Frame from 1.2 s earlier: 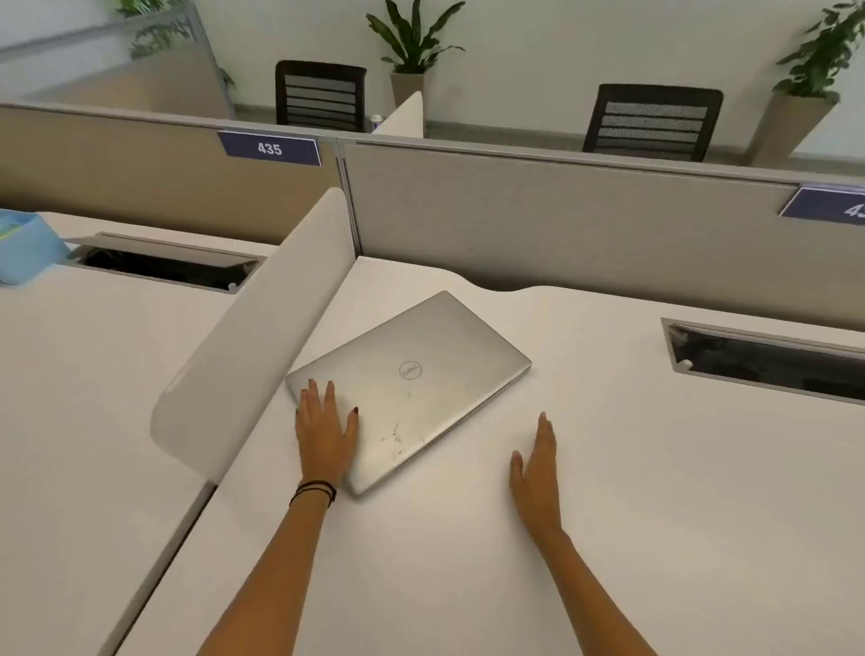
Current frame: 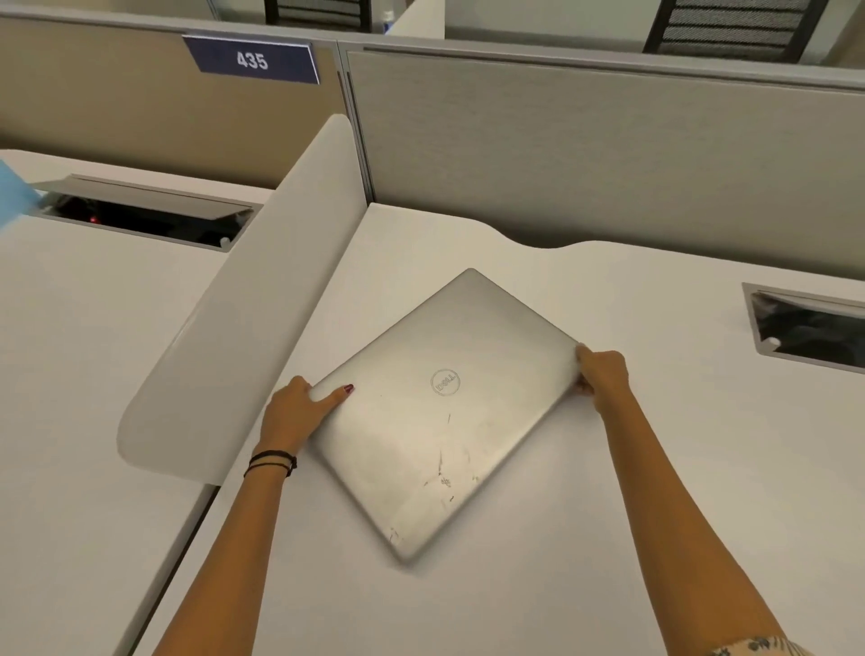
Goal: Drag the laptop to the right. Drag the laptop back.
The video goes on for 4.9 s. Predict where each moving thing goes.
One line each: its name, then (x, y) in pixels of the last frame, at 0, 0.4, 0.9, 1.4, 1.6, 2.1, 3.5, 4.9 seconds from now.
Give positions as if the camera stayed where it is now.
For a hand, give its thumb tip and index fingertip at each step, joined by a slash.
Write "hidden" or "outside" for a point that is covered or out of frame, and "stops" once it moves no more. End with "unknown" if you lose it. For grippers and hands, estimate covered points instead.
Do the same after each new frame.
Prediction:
silver Dell laptop: (443, 392) (491, 478) (645, 610) outside outside outside outside outside
left hand: (349, 385)/(311, 405) (385, 482)/(342, 511) (524, 606)/(470, 631) outside outside outside (674, 655)/outside (726, 651)/outside
right hand: (579, 346)/(580, 367) (638, 405)/(643, 431) (839, 534)/(831, 558) outside outside outside outside outside

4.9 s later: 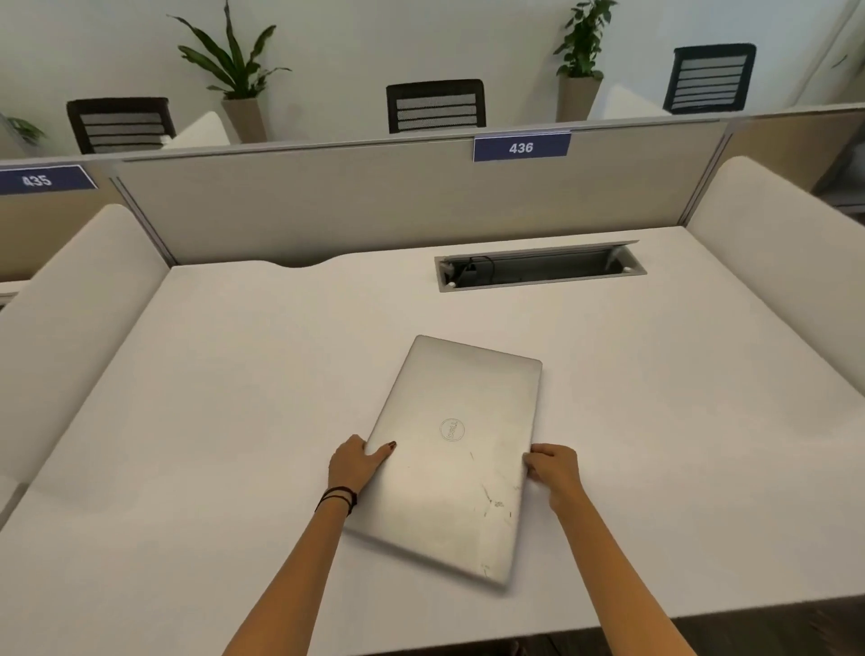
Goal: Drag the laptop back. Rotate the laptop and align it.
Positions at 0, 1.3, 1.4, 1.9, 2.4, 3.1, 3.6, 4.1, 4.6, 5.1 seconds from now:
silver Dell laptop: (451, 440) (483, 421) (485, 419) (481, 444) (484, 443) (483, 443) (480, 443) (458, 420) (455, 399) (455, 397)
left hand: (393, 442)/(364, 457) (528, 510)/(531, 510) (536, 507)/(540, 506) (577, 514)/(583, 522) (384, 435)/(386, 423) (375, 434)/(368, 459) (373, 427)/(359, 450) (357, 406)/(344, 428) (359, 385)/(349, 403) (361, 389)/(350, 406)
right hand: (529, 470)/(528, 473) (511, 375)/(502, 373) (509, 370)/(502, 368) (477, 376)/(461, 373) (558, 401)/(563, 382) (590, 413)/(587, 432) (585, 409)/(588, 433) (566, 393)/(568, 410) (563, 382)/(567, 390) (561, 386)/(557, 388)

